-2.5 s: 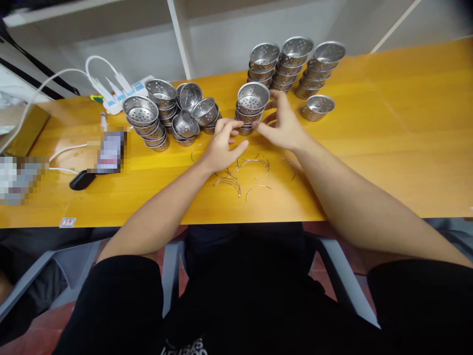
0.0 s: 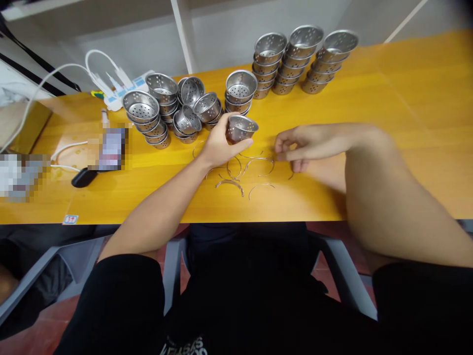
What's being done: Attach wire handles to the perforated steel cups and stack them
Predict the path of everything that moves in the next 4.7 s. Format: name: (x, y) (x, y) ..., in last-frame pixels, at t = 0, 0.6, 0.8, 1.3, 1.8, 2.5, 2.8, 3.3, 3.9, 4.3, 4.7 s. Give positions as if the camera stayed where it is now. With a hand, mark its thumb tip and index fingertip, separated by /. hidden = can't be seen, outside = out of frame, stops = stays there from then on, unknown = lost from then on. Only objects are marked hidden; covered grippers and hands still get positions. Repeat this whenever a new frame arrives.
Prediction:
perforated steel cup: (241, 129) (237, 120) (237, 120) (239, 123) (239, 123) (238, 119) (237, 120) (236, 123) (237, 123) (238, 118) (239, 126)
curved wire handle: hidden hidden hidden hidden (242, 168) (263, 141) (276, 119) (284, 106) (272, 122) (266, 127) (263, 124)
left hand: (251, 141)/(241, 116) (244, 137)/(232, 103) (243, 138)/(232, 102) (243, 141)/(233, 105) (243, 141)/(233, 106) (244, 136)/(231, 99) (243, 137)/(233, 102) (250, 143)/(237, 104) (248, 144)/(238, 107) (244, 137)/(236, 97) (250, 146)/(241, 113)
right hand: (275, 166)/(280, 161) (235, 199)/(225, 151) (233, 180)/(228, 162) (245, 173)/(241, 169) (249, 165)/(251, 169) (261, 137)/(271, 132) (277, 112)/(284, 111) (280, 98)/(289, 96) (263, 113)/(270, 109) (252, 125)/(263, 127) (251, 126)/(258, 126)

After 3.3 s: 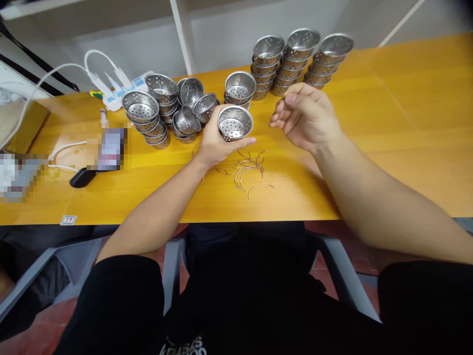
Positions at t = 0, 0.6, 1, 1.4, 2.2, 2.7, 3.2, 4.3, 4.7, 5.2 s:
perforated steel cup: (235, 123) (235, 123) (237, 119) (238, 126) (241, 130) (245, 135) (247, 137) (243, 134) stops
curved wire handle: (282, 106) (270, 122) (265, 128) (261, 124) (260, 115) (257, 124) (253, 125) (248, 136) (246, 133) hidden
left hand: (248, 144)/(236, 105) (246, 144)/(237, 108) (242, 138)/(234, 98) (248, 146)/(239, 114) (247, 152)/(240, 116) (252, 158)/(245, 120) (258, 158)/(249, 121) (254, 154)/(248, 120) (250, 148)/(242, 113) (252, 151)/(244, 116)
right hand: (278, 99)/(287, 97) (261, 114)/(269, 110) (250, 126)/(261, 128) (249, 127)/(257, 126) (257, 117)/(262, 119) (243, 129)/(259, 125) (241, 127)/(252, 126) (246, 142)/(255, 133) (246, 139)/(251, 132) (249, 150)/(236, 140)

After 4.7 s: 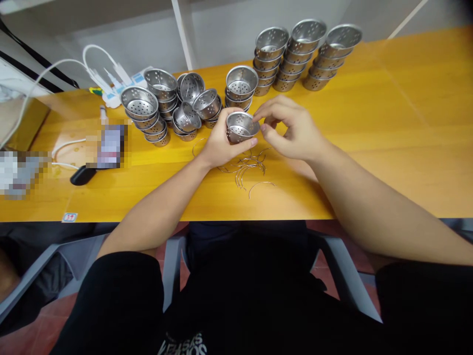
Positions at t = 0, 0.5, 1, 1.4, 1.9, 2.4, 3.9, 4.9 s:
perforated steel cup: (242, 127) (244, 130) (240, 123) (235, 106) (200, 86) (200, 93) stops
left hand: (251, 146)/(243, 109) (253, 148)/(246, 113) (255, 134)/(244, 99) (247, 129)/(226, 79) (210, 107)/(189, 67) (208, 104)/(202, 83) (240, 144)/(244, 127) (239, 144)/(242, 133)
right hand: (247, 137)/(252, 129) (251, 147)/(237, 138) (249, 143)/(243, 116) (255, 130)/(253, 103) (252, 131)/(247, 116) (249, 132)/(247, 127) (240, 138)/(236, 116) (249, 85)/(244, 64)

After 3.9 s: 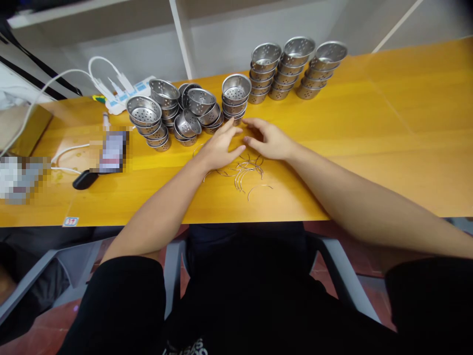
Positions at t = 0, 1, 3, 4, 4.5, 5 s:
stack of perforated steel cups: (262, 76) (258, 73) (331, 99) stops
perforated steel cup: (266, 55) (263, 56) hidden (237, 128) stops
curved wire handle: hidden hidden hidden hidden (248, 163) (269, 141)
left hand: (239, 149)/(243, 134) (238, 149)/(241, 139) (238, 147)/(241, 129) (248, 140)/(240, 119) (248, 145)/(237, 122) (242, 144)/(233, 115)
right hand: (239, 143)/(235, 122) (247, 94)/(242, 75) unknown

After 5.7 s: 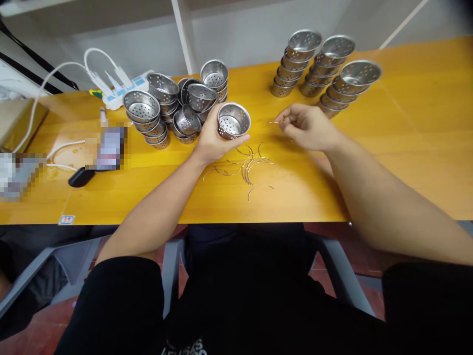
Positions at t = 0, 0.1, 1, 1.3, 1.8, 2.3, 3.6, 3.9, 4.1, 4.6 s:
perforated steel cup: (234, 121) (233, 121) (231, 121) (232, 117) (234, 124) (240, 131) stops
curved wire handle: (278, 123) (278, 123) (281, 126) (278, 121) (267, 111) (251, 119) (246, 131) (244, 134) (242, 133) (243, 137)
right hand: (269, 131)/(277, 124) (270, 131)/(277, 125) (267, 127)/(276, 123) (267, 123)/(274, 121) (244, 115)/(259, 112) (236, 121)/(250, 124) (244, 130)/(246, 130) (245, 135)/(254, 130) (243, 136)/(253, 129) (241, 142)/(252, 135)

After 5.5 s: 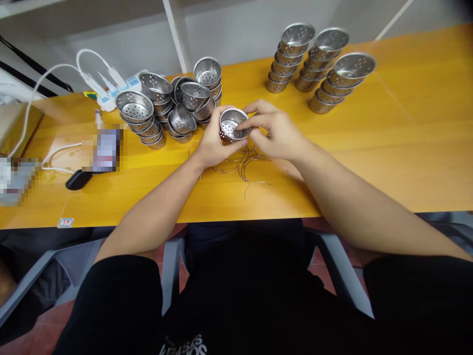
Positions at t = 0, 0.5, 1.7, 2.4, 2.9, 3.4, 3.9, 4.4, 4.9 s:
perforated steel cup: (234, 124) (234, 117) (239, 113) stops
perforated steel cup: (354, 67) (354, 67) (354, 67) (351, 68) (312, 85) (272, 102) (232, 120) stops
left hand: (249, 139)/(233, 111) (245, 138)/(231, 110) (236, 135)/(234, 134) (236, 135)/(234, 134) (236, 135)/(234, 134) (240, 140)/(235, 114) (241, 135)/(230, 111) (241, 134)/(229, 112) (237, 132)/(227, 105)
right hand: (237, 138)/(231, 133) (237, 136)/(242, 125) unknown

